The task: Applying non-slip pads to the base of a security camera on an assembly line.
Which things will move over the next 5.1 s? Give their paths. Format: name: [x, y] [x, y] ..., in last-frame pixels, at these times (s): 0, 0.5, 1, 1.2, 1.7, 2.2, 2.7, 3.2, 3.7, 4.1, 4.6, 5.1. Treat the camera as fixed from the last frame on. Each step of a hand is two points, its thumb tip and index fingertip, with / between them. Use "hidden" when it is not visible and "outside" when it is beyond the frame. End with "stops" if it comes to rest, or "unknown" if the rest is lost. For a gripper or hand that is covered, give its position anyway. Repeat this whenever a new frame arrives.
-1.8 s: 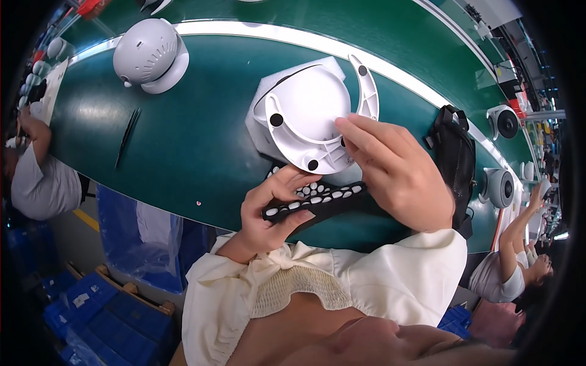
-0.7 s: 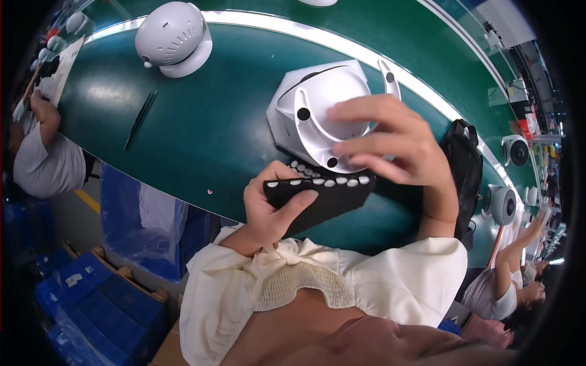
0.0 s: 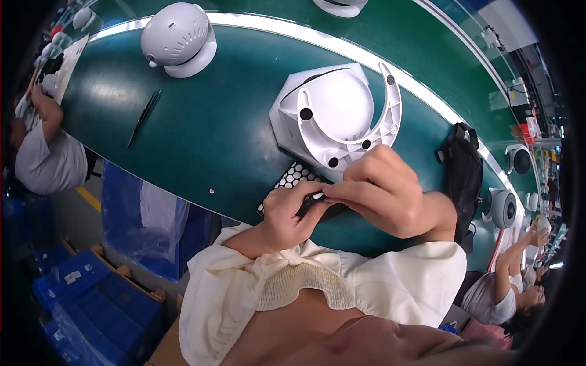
white dome camera with crescent base: [341, 114] [341, 114] [341, 114] [341, 114] [341, 114] [336, 107] [338, 112] [349, 118] [361, 122] [370, 130] [368, 130] [385, 145]
black sheet of adhesive pads: [309, 195] [353, 215] [361, 217] [361, 217] [361, 217] [352, 215] [360, 215] [357, 220] stops
small round black pad: hidden [408, 175] [376, 174] [375, 175] [371, 172] [366, 169] stops
small round black pad: hidden [411, 149] [382, 158] [384, 163] [389, 175] [395, 158] [400, 142] [398, 141] [401, 143] [401, 146] hidden hidden
left hand: [330, 198]/[324, 188] [359, 237]/[361, 223] [352, 240]/[359, 224] unknown
right hand: [350, 205]/[336, 186] [414, 182]/[418, 147] [396, 175]/[391, 153] [396, 178]/[393, 158] [395, 182]/[396, 167] [403, 194]/[388, 165] [415, 147]/[408, 139] [412, 148]/[408, 139] [409, 169]/[412, 139] [409, 139]/[418, 158] [395, 141]/[407, 161] [392, 154]/[367, 146]

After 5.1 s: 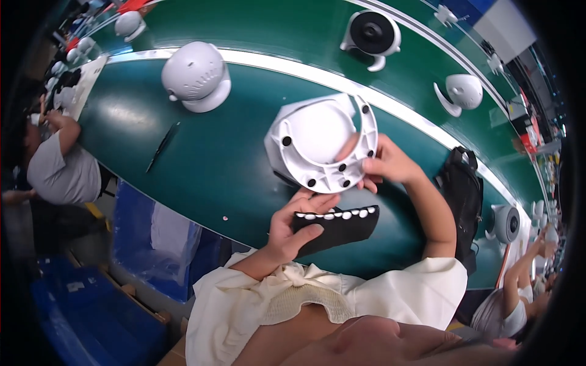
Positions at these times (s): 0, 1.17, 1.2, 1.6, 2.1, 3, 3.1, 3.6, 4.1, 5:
white dome camera with crescent base: [323, 139] [360, 31] [362, 31] [399, 55] stops
white dome camera with crescent base: [462, 92] [462, 92] [462, 92] [472, 107] [484, 116] [360, 122] [353, 122] [374, 132] [353, 124] [353, 124]
black sheet of adhesive pads: [336, 226] [322, 219] [320, 218] [323, 217] [331, 219] [343, 222] [334, 218] [324, 214] [306, 221] [305, 203]
left hand: [320, 226]/[319, 223] [307, 220]/[296, 212] [305, 219]/[295, 212] [308, 215]/[304, 210] [317, 218]/[317, 209] [334, 224]/[338, 211] [325, 217]/[321, 208] [307, 220]/[304, 195] [302, 215]/[294, 208] [306, 194]/[298, 194]
right hand: [359, 163]/[340, 160] [323, 70]/[334, 70] [330, 71]/[340, 73] [450, 105]/[453, 106] [478, 108]/[479, 109] [387, 127]/[374, 107] [381, 126]/[371, 107] [394, 184]/[393, 136] [317, 210]/[315, 195] [310, 187]/[298, 181]

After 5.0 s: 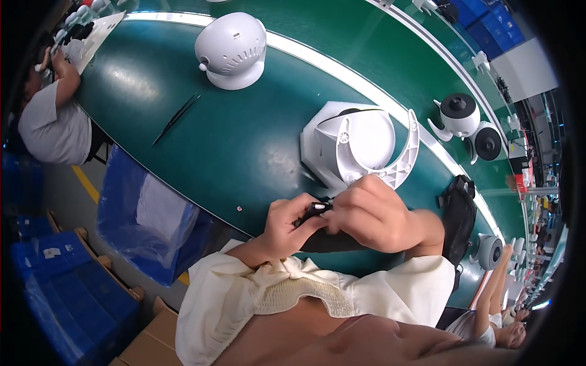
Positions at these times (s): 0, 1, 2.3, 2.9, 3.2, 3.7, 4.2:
white dome camera with crescent base: [368, 144] [368, 144] [356, 139] [356, 130] [356, 135] [341, 132] [333, 126]
black sheet of adhesive pads: [327, 229] [315, 208] [338, 183] [354, 185] [351, 183] [340, 180] [333, 176]
small round black pad: hidden hidden [336, 117] [340, 114] [317, 101] stops
small round black pad: hidden hidden [349, 85] [364, 81] [371, 80] [382, 98] [374, 97]
left hand: [327, 217]/[318, 215] [315, 201]/[306, 199] [327, 188]/[318, 177] [344, 192]/[339, 178] [341, 188]/[335, 174] [327, 183]/[320, 173] [321, 178]/[314, 168]
right hand: [338, 215]/[332, 210] [323, 191]/[321, 187] [348, 115]/[354, 84] [354, 120]/[348, 101] [362, 129]/[365, 82] [390, 95]/[387, 96] [383, 94]/[379, 94]

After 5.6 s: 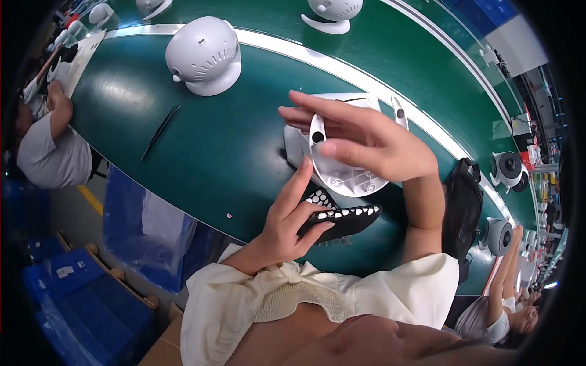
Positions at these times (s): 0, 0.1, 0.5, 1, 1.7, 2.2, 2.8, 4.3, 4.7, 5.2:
white dome camera with crescent base: [348, 146] [352, 152] [352, 157] [350, 158] [345, 132] [345, 132] [345, 132] [353, 138] stops
black sheet of adhesive pads: [341, 219] [342, 220] [347, 221] [346, 222] [298, 212] [304, 217] [335, 229] [331, 224] [340, 228] [351, 230]
small round black pad: hidden hidden hidden hidden hidden hidden [371, 240] [339, 183] stops
left hand: [329, 222]/[321, 209] [331, 224]/[324, 211] [334, 225]/[325, 213] [334, 225]/[323, 213] [297, 212]/[293, 201] [303, 218]/[297, 209] [331, 231]/[328, 220] [344, 244]/[349, 231] [350, 250]/[358, 236] [348, 252]/[356, 240]
right hand: [327, 148]/[303, 93] [337, 142]/[301, 105] [335, 146]/[304, 130] [328, 149]/[309, 130] [320, 213]/[319, 191] [338, 217]/[324, 191] [369, 234]/[377, 224] [350, 192]/[366, 177] [393, 169]/[393, 162] [386, 176]/[385, 166]

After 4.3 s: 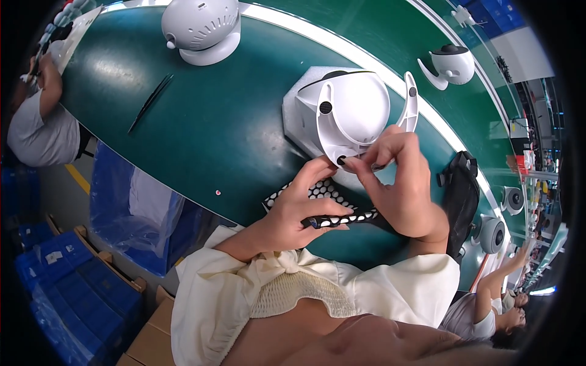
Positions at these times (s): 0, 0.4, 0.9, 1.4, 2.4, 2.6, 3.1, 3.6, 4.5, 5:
black sheet of adhesive pads: [330, 206] [338, 212] [350, 214] [346, 203] [319, 182] [324, 181] [329, 184] [330, 196] [349, 225] [351, 227]
small round black pad: hidden [388, 150] [376, 153] [372, 159] stops
small round black pad: hidden hidden hidden hidden hidden hidden [360, 141] [374, 151] [394, 168] [393, 170]
left hand: [343, 229]/[349, 214] [348, 235]/[357, 220] [346, 237]/[357, 224] [344, 224]/[351, 207] [312, 183]/[307, 162] [313, 183]/[309, 164] [331, 200]/[319, 158] [332, 200]/[327, 186] [356, 242]/[362, 227] [353, 243]/[363, 230]
right hand: [352, 172]/[370, 156] [397, 151]/[398, 143] [390, 158]/[390, 147] [401, 172]/[392, 146] [363, 173]/[367, 153] [366, 170]/[368, 147] [366, 191]/[369, 146] [370, 196]/[375, 181] [390, 184]/[400, 163] [388, 183]/[399, 165]

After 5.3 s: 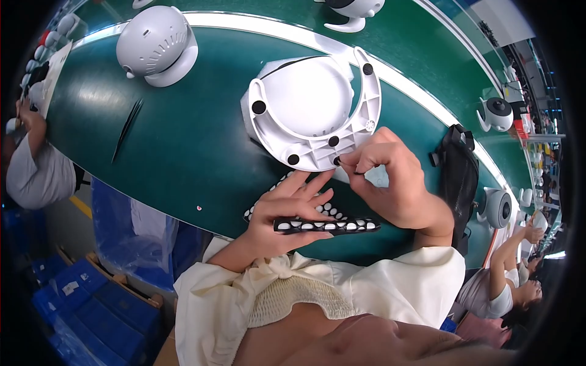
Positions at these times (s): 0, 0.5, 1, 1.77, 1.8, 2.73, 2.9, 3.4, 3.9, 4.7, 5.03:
white dome camera with crescent base: [312, 107] [311, 104] [321, 104] [332, 110] [333, 110] [332, 121] [356, 131] [431, 7] [395, 2] [431, 24] [431, 24]
white dome camera with crescent base: [353, 9] [353, 9] [353, 9] [353, 9] [353, 9] [353, 9] [353, 9] [353, 9] [353, 9] [479, 82] [489, 90]
small round black pad: [358, 173] [384, 118] [372, 132] [369, 136] [369, 136] [364, 141] hidden hidden hidden hidden hidden
left hand: [324, 236]/[331, 222] [328, 237]/[330, 221] [324, 236]/[328, 220] [322, 238]/[322, 222] [322, 238]/[322, 222] [322, 238]/[322, 224] [324, 238]/[323, 226] [323, 241]/[321, 235] [323, 241]/[319, 232] [319, 241]/[322, 231] [320, 240]/[324, 229]
right hand: [356, 170]/[361, 161] [379, 126]/[390, 115] [388, 132]/[381, 127] [382, 149]/[384, 134] [381, 150]/[384, 135] [366, 141]/[346, 125] [364, 151]/[341, 117] [367, 45]/[378, 44] [335, 45]/[353, 24] [453, 89]/[461, 90] [464, 91]/[464, 93]

